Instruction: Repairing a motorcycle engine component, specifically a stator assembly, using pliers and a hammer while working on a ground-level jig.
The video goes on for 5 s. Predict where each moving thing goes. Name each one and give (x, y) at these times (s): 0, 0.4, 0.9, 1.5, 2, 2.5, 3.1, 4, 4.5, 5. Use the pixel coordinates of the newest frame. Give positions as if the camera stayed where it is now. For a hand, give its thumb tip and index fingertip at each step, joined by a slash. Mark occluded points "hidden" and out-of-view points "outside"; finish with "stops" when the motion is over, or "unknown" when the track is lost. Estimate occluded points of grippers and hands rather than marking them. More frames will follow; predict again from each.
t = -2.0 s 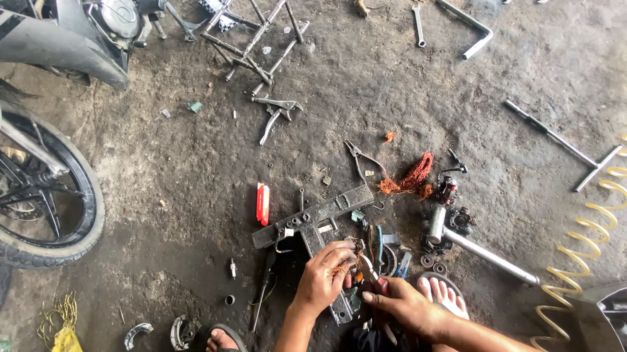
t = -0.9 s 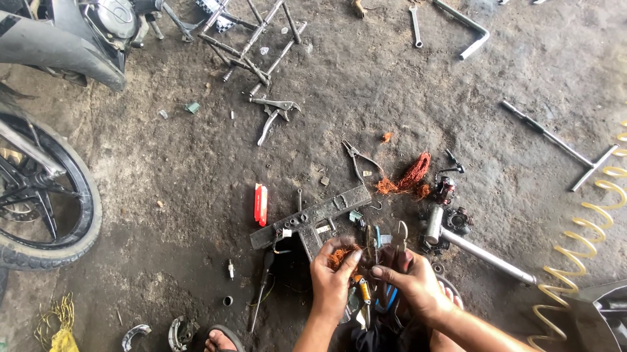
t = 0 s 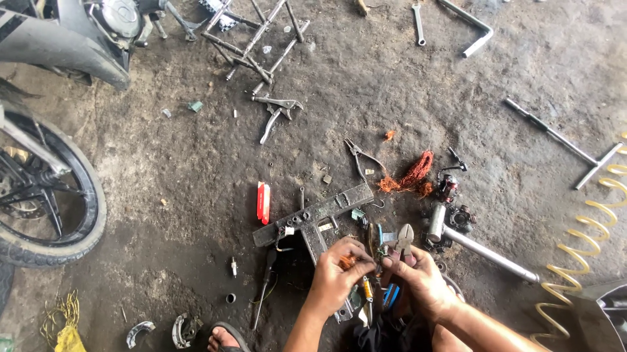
red-handled cutting pliers: (403, 260) (407, 260) (401, 271) (398, 273) (397, 271) (394, 269) (400, 266) stops
tangled wad of copper wire: (348, 261) (343, 262) (350, 293) (349, 296) (347, 299) (366, 295) (364, 291) (369, 289) (372, 288) (379, 284)
small dark coil bobbin piece: (378, 266) (377, 267) (388, 280) (383, 280) (384, 278) (391, 281) stops
left hand: (373, 265)/(368, 267) (370, 274)/(369, 265) (380, 295)/(384, 285) (379, 301)/(380, 289) (377, 296)/(382, 286) (388, 287)/(387, 277) (386, 285)/(389, 274) (383, 284)/(388, 275) (386, 286)/(387, 274) (392, 283)/(381, 267)
right hand: (387, 261)/(386, 259) (388, 263)/(387, 252) (393, 271)/(386, 263) (385, 274)/(379, 264) (391, 269)/(383, 259) (392, 258)/(375, 252) (392, 258)/(378, 250) (389, 259)/(379, 249) (390, 257)/(379, 248) (392, 254)/(383, 247)

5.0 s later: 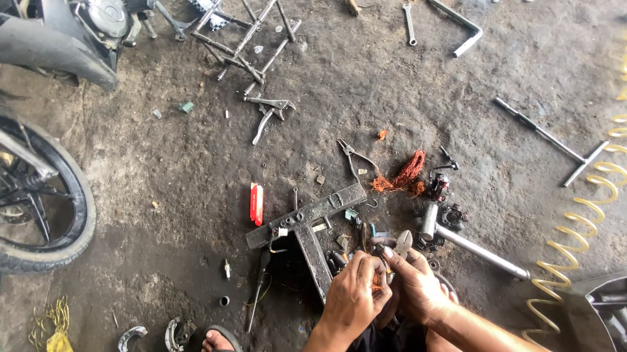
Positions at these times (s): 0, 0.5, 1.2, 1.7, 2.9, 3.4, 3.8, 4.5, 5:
red-handled cutting pliers: (399, 262) (401, 260) (377, 270) (356, 292) (344, 307) (345, 304) (347, 302) (357, 308) (349, 315)
tangled wad of copper wire: (376, 282) (357, 282) (349, 275) hidden hidden hidden hidden (310, 285) (312, 288)
small dark coil bobbin piece: (387, 276) (386, 274) (363, 268) (322, 266) hidden hidden hidden (320, 284) (321, 283)
left hand: (388, 281)/(377, 265) (378, 272)/(378, 264) (359, 267)/(354, 262) (318, 271)/(317, 265) (316, 283)/(318, 273) (315, 282)/(317, 277) (313, 284)/(316, 279) (317, 285)/(314, 275) (316, 290)/(315, 278)
right hand: (389, 251)/(379, 244) (388, 250)/(381, 240) (370, 250)/(360, 254) (361, 313)/(350, 276) (343, 305)/(346, 316) (345, 299)/(345, 305) (342, 298)/(349, 311) (355, 316)/(357, 314) (345, 308)/(345, 320)

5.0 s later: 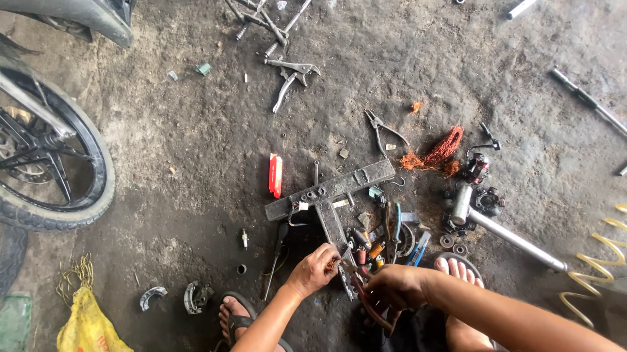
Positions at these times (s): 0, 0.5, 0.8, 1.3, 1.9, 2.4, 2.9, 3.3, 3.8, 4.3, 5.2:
red-handled cutting pliers: (370, 298) (371, 293) (367, 288) (400, 292) (386, 299) stops
tangled wad of copper wire: (331, 265) (331, 266) (331, 264) hidden hidden (349, 246) (356, 247) (350, 249) (355, 245) hidden hidden
small dark coil bobbin piece: (341, 261) (342, 261) (343, 258) (346, 254) (350, 248) (373, 246) (384, 240) (386, 239) hidden hidden hidden
left hand: (336, 267)/(336, 256) (338, 264)/(336, 256) (337, 264)/(336, 255) (340, 261)/(343, 260) (343, 262)/(344, 256) (365, 248)/(367, 249) (370, 238)/(371, 232) (353, 232)/(357, 236) (353, 212)/(358, 235) (318, 197)/(332, 224) (473, 279)/(458, 220)
right hand: (364, 288)/(363, 299) (360, 284)/(364, 297) (358, 287)/(367, 297) (389, 291)/(404, 295) (351, 244)/(350, 249) (383, 239)/(373, 238) (395, 235)/(379, 228) (395, 238)/(385, 224) (391, 261)/(382, 250) (394, 265)/(392, 255) (483, 233)/(464, 231)

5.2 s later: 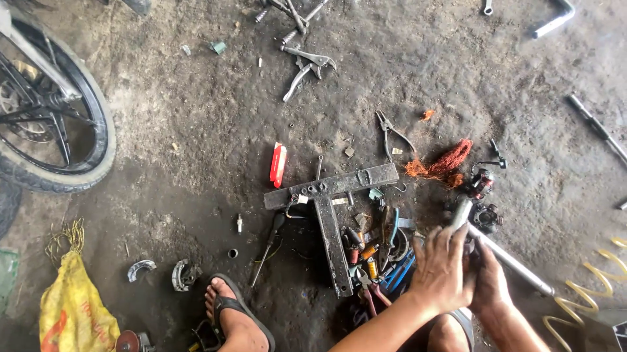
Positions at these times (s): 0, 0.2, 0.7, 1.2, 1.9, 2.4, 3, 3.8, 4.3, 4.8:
tangled wad of copper wire: hidden hidden hidden hidden hidden (407, 210) (405, 215) (402, 222) (389, 220) (376, 217)
small dark copper wire clump: (455, 180) (455, 180) (455, 180) (455, 180) (440, 178) hidden hidden hidden hidden hidden
left hand: (467, 283)/(460, 225) (455, 273)/(450, 235) (369, 214)/(369, 205) (374, 215)/(379, 209) (380, 215)/(386, 213) (406, 221)/(395, 184) (342, 189)/(355, 213) (374, 197)/(390, 183) (373, 196)/(386, 197) (359, 193)/(387, 193)
right hand: (481, 241)/(463, 237) (496, 229)/(490, 256) (446, 217)/(443, 209) (415, 172)/(406, 156) (440, 184)/(444, 174) (421, 197)/(401, 198) (420, 218)/(398, 209) (433, 196)/(399, 205) (438, 200)/(433, 229) (447, 205)/(405, 199)

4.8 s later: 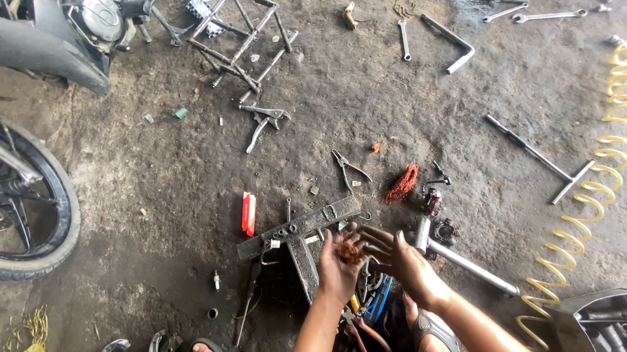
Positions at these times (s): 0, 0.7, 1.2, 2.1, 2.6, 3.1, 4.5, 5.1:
tangled wad of copper wire: (349, 252) (351, 253) (364, 223) (386, 170) (385, 170) (375, 157) hidden hidden
left hand: (326, 232)/(352, 227) (330, 229)/(349, 231) (337, 238)/(343, 264) (342, 237)/(355, 241) (329, 229)/(341, 233) (319, 217)/(330, 219) (309, 224)/(331, 250) (315, 219)/(340, 219)
right hand: (404, 228)/(368, 230) (413, 233)/(391, 244) (381, 248)/(364, 264) (404, 197)/(402, 198) (377, 178)/(388, 165) (382, 160)/(385, 158) (386, 242)/(373, 239) (392, 223)/(385, 236)

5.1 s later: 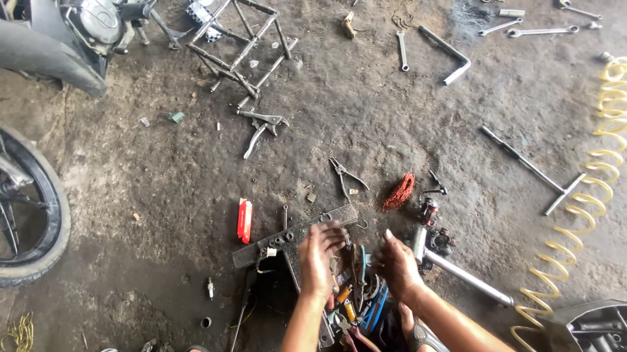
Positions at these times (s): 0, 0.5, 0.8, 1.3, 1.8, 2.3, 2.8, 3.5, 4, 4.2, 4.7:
steel hammer: (456, 271) (456, 271) (456, 271) (456, 271) (456, 271) (456, 271) (457, 267) (487, 274) (489, 283) stops
black ring-shaped stator core: (420, 262) (420, 262) (420, 262) (420, 262) (420, 262) (420, 262) (420, 262) (420, 262) (420, 262) (425, 263) (320, 300)
left hand: (314, 229)/(338, 228) (296, 230)/(318, 228) (302, 231)/(322, 231) (333, 236)/(344, 239) (323, 235)/(330, 236) (323, 245)/(318, 237) (393, 337)/(390, 327) (302, 336)/(301, 322) outside/(273, 345) outside/(280, 349) outside/(261, 340)
right hand: (390, 233)/(382, 245) (404, 227)/(406, 243) (407, 216)/(409, 233) (411, 222)/(397, 238) (409, 214)/(406, 216) (356, 309)/(360, 305) (436, 268)/(451, 249) (479, 289)/(503, 281) (427, 264)/(436, 263) (427, 261)/(443, 260) (334, 298)/(322, 274)

